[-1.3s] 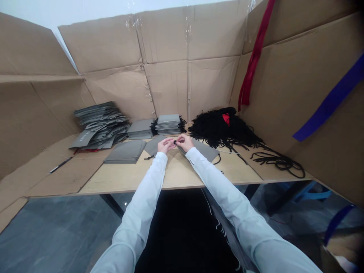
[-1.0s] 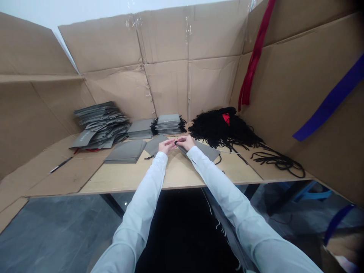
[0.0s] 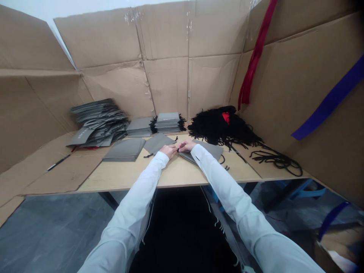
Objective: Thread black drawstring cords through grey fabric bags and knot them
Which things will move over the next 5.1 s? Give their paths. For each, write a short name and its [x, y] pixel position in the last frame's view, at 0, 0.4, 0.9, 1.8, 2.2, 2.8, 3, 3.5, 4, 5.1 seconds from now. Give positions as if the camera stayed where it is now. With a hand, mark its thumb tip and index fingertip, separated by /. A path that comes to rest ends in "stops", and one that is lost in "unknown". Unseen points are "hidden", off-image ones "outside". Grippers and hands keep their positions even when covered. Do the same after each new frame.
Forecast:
left hand: [178, 152]/[179, 152] [175, 151]/[177, 151] [175, 150]/[176, 151] [172, 145]/[171, 149] [172, 144]/[171, 149] [171, 142]/[170, 146] stops
right hand: [178, 152]/[178, 149] [177, 152]/[178, 147] [175, 151]/[179, 152] [176, 150]/[174, 149] [173, 148]/[173, 146] [174, 147]/[175, 146] stops

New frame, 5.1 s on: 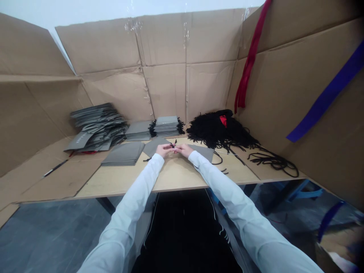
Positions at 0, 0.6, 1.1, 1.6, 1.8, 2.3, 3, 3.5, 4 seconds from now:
left hand: [175, 149]/[174, 146] [172, 145]/[168, 149] [170, 142]/[169, 146] [176, 149]/[174, 143] [177, 152]/[176, 143] [176, 153]/[176, 149] [176, 152]/[176, 149] [177, 152]/[177, 147] [174, 143]/[175, 150]

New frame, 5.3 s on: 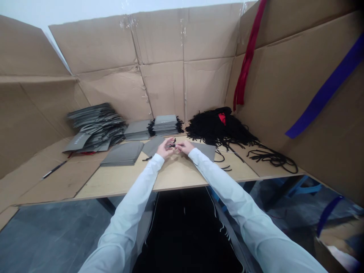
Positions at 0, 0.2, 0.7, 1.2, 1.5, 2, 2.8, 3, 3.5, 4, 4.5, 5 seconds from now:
left hand: [176, 148]/[174, 140] [177, 150]/[176, 146] [175, 146]/[175, 145] [175, 147]/[174, 143] [173, 143]/[172, 149] [169, 141]/[169, 148] [176, 148]/[176, 146] [176, 149]/[177, 146] [178, 150]/[177, 145] [176, 148]/[176, 145] [175, 146]/[174, 144] [179, 148]/[177, 141]

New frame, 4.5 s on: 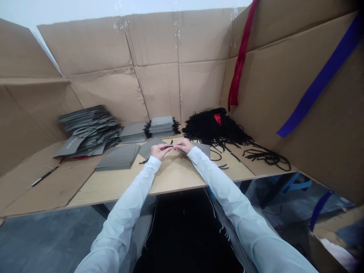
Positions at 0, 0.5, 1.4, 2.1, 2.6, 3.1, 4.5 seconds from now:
grey INTEX fabric bag with black drawstring: [196, 153] [196, 153] [198, 153] [196, 153] [198, 150] [176, 146] [168, 170]
left hand: [172, 148]/[171, 146] [176, 150]/[174, 143] [170, 149]/[170, 145] [167, 144]/[166, 152] [158, 139]/[167, 152] [165, 145]/[156, 126] [167, 160]/[162, 155]
right hand: [173, 147]/[176, 152] [173, 147]/[177, 152] [174, 147]/[176, 151] [172, 149]/[173, 152] [172, 147]/[171, 149] [173, 120]/[167, 123] [182, 144]/[182, 145]

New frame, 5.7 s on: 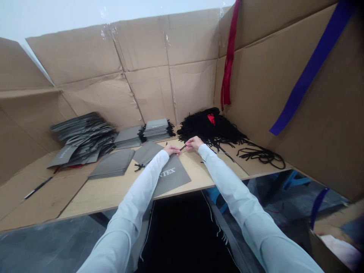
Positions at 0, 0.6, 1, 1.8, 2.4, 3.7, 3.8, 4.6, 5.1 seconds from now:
grey INTEX fabric bag with black drawstring: [169, 173] [184, 172] [193, 165] [192, 161] [191, 162] [184, 169] stops
left hand: [181, 152]/[180, 150] [176, 148]/[176, 146] [172, 154]/[171, 148] [166, 161]/[166, 152] [167, 158]/[164, 150] [167, 157]/[162, 149] [166, 156]/[164, 150] stops
right hand: [185, 145]/[185, 145] [181, 139]/[181, 140] [169, 142]/[168, 143] unknown

